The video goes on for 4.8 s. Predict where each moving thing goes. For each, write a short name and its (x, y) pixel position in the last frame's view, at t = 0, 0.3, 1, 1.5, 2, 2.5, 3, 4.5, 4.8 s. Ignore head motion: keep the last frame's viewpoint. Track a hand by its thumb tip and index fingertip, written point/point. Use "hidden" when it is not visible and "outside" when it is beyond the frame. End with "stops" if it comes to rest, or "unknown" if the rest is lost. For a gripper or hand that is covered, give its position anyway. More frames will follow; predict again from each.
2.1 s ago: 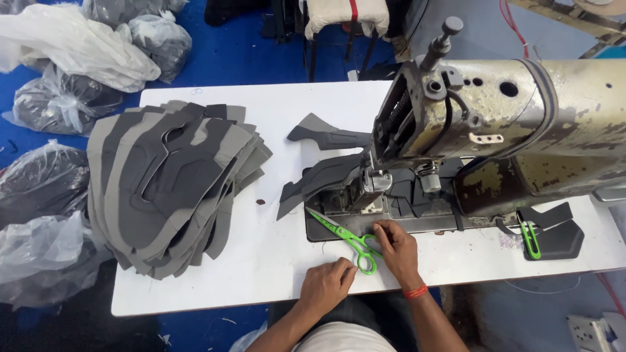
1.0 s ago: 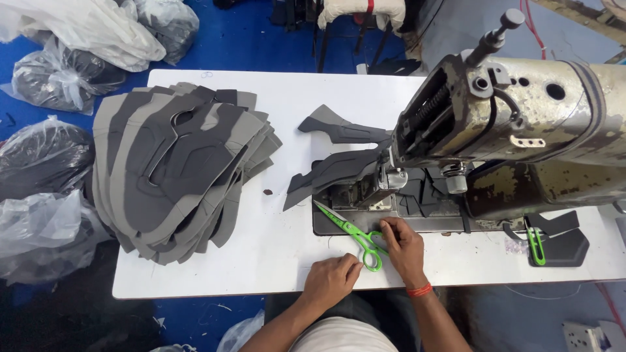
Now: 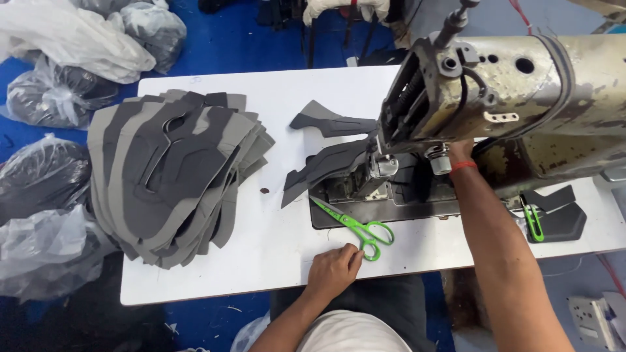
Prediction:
small black angled patch: hidden (477, 146) (341, 231) (350, 224) (337, 232) (323, 234) hidden (355, 252) (352, 249)
black and grey shoe upper: (168, 181) (168, 181) (168, 181) (166, 177) (165, 180) (150, 182) (372, 266) (375, 240) (373, 238)
left hand: (362, 253)/(353, 257) (362, 252)/(353, 255) (232, 191)/(234, 183) (149, 172)/(114, 183) (151, 173)/(114, 170) (127, 168)/(112, 147) (327, 269)/(327, 253) (344, 254)/(346, 244) (359, 265)/(354, 250)
right hand: (452, 113)/(456, 110) (463, 143)/(475, 136) (356, 249)/(353, 240) (359, 249)/(354, 235) (359, 249)/(352, 242) (352, 261)/(343, 254) (387, 278)/(386, 269) (367, 284)/(366, 264) (366, 283)/(367, 262)

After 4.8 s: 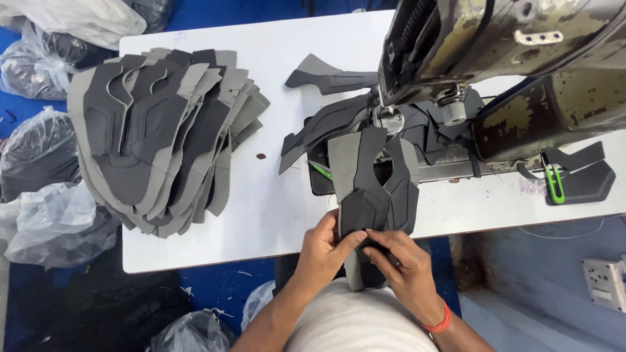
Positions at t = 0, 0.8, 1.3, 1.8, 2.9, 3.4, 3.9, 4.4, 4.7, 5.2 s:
small black angled patch: (354, 217) (343, 231) (344, 216) (346, 215) (331, 216) (328, 215) (328, 210) stops
black and grey shoe upper: (377, 205) (377, 225) (379, 209) (380, 210) (391, 242) (389, 250) (387, 245) stops
left hand: (361, 234)/(356, 218) (345, 233)/(344, 222) (350, 228)/(345, 213) (351, 224)/(339, 213) (367, 244)/(361, 229) (366, 244)/(361, 235) (366, 239)/(362, 228) stops
right hand: (368, 253)/(369, 231) (396, 241)/(384, 223) (376, 250)/(381, 217) (369, 244)/(384, 213) (448, 238)/(436, 214) (414, 251)/(423, 227) (412, 244)/(422, 222) stops

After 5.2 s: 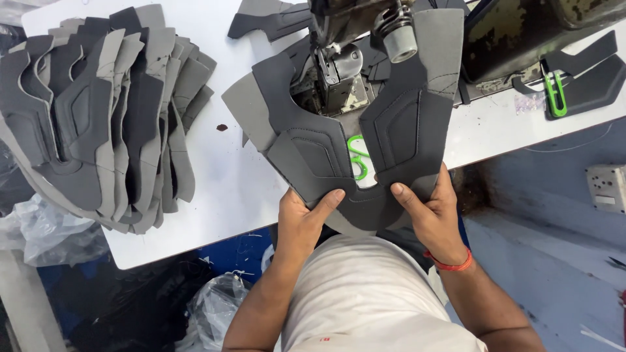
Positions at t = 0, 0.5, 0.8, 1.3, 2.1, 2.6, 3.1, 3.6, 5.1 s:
small black angled patch: (294, 167) (295, 168) (295, 169) (300, 176) (326, 188) (335, 188) (334, 193) (334, 189) (334, 144)
black and grey shoe upper: (364, 194) (365, 195) (364, 195) (360, 185) (359, 175) (362, 176) (361, 178) (363, 175) (362, 132)
left hand: (341, 192)/(337, 178) (339, 191)/(334, 178) (340, 193)/(336, 178) (343, 195)/(341, 184) (358, 212)/(353, 198) (327, 182)/(323, 183) (324, 173)/(326, 170) (323, 168)/(326, 168) (322, 111)/(325, 108)
right hand: (397, 185)/(405, 159) (397, 188)/(408, 162) (396, 189)/(407, 159) (410, 168)/(448, 129) (374, 207)/(378, 177) (383, 211)/(388, 170) (382, 215)/(390, 166) (384, 212)/(392, 166) (384, 168)/(388, 120)

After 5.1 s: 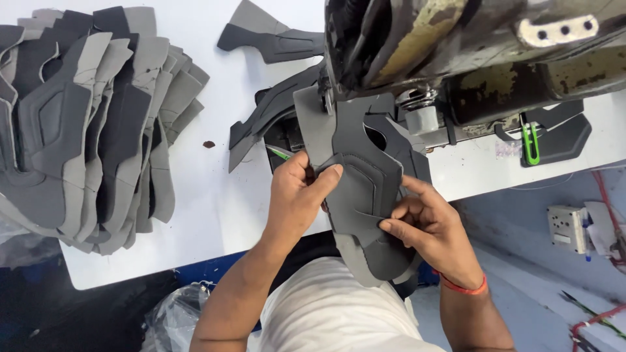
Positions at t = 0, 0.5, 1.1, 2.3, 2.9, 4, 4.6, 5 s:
small black angled patch: (342, 198) (343, 176) (328, 146) (329, 108) (321, 107) (325, 115) (324, 118) (336, 121)
black and grey shoe upper: (372, 191) (373, 170) (359, 152) (354, 117) (319, 121) (301, 131) (299, 113) (311, 112)
left hand: (337, 169)/(339, 164) (336, 138)/(337, 139) (337, 138)/(326, 119) (327, 124)/(303, 80) (312, 95)/(334, 59) (316, 129)/(321, 59) (309, 94)/(314, 29) (315, 91)/(316, 22)
right hand: (388, 224)/(395, 178) (387, 202)/(396, 151) (373, 178)/(388, 125) (362, 125)/(382, 109) (342, 126)/(358, 117) (359, 112)/(364, 107) (360, 157)/(355, 152) (383, 163)/(348, 210)

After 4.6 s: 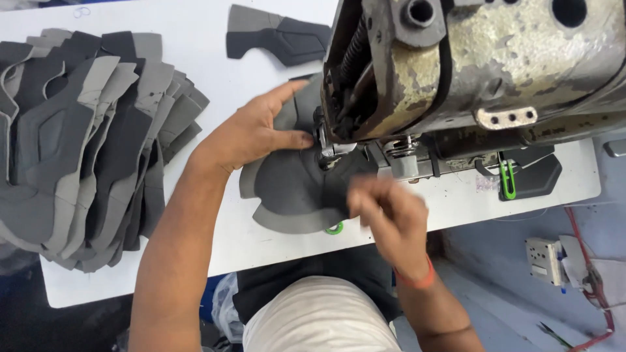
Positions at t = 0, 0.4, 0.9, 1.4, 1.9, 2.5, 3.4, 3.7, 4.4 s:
green-handled scissors: (335, 229) (335, 229) (335, 229) (335, 229) (335, 229) (335, 229) (325, 233) (298, 258) (230, 237)
small black angled patch: (328, 171) (336, 173) (319, 152) (303, 156) (296, 152) (286, 143) stops
black and grey shoe upper: (308, 174) (318, 173) (335, 171) (333, 169) (332, 160) (316, 152) stops
black and grey shoe upper: (293, 42) (293, 42) (293, 42) (293, 42) (293, 42) (293, 42) (172, 44) (147, 117) (144, 123)
left hand: (314, 147)/(320, 86) (319, 144)/(321, 81) (317, 157)/(310, 127) (319, 157)/(304, 132) (320, 156)/(293, 131) (261, 160)/(248, 125) (166, 63)/(169, 73) (161, 154)/(156, 137) (179, 171)/(175, 156)
right hand: (357, 202)/(353, 197) (377, 206)/(344, 248) (391, 174)/(393, 163) (368, 179)/(390, 145) (381, 149)/(398, 125) (360, 211)/(357, 198) (345, 253)/(350, 241) (327, 295)/(333, 273) (279, 254)/(284, 257)

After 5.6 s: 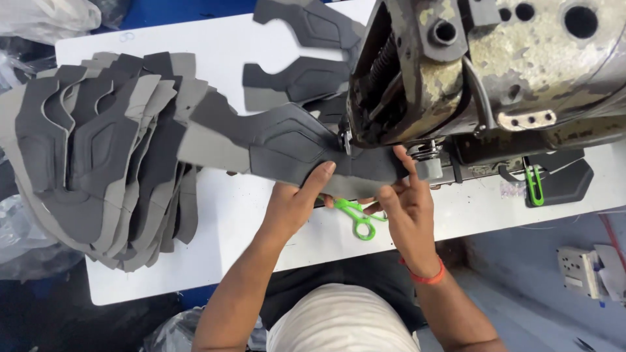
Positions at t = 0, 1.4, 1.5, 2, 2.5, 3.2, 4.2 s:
small black angled patch: (289, 166) (279, 139) (280, 142) (298, 142) stops
black and grey shoe upper: (318, 152) (300, 119) (296, 126) (309, 125) stops
small black angled patch: hidden hidden hidden hidden hidden (312, 224) (340, 196)
left hand: (329, 166)/(335, 171) (319, 121)/(328, 135) (326, 140)/(324, 151) (323, 237)/(314, 239) (322, 226)/(310, 232) (325, 246)/(326, 260) (22, 176)/outside
right hand: (380, 188)/(395, 150) (393, 144)/(398, 131) (400, 150)/(398, 140) (439, 122)/(432, 108) (446, 123)/(438, 111) (341, 253)/(332, 242) (363, 218)/(358, 209)

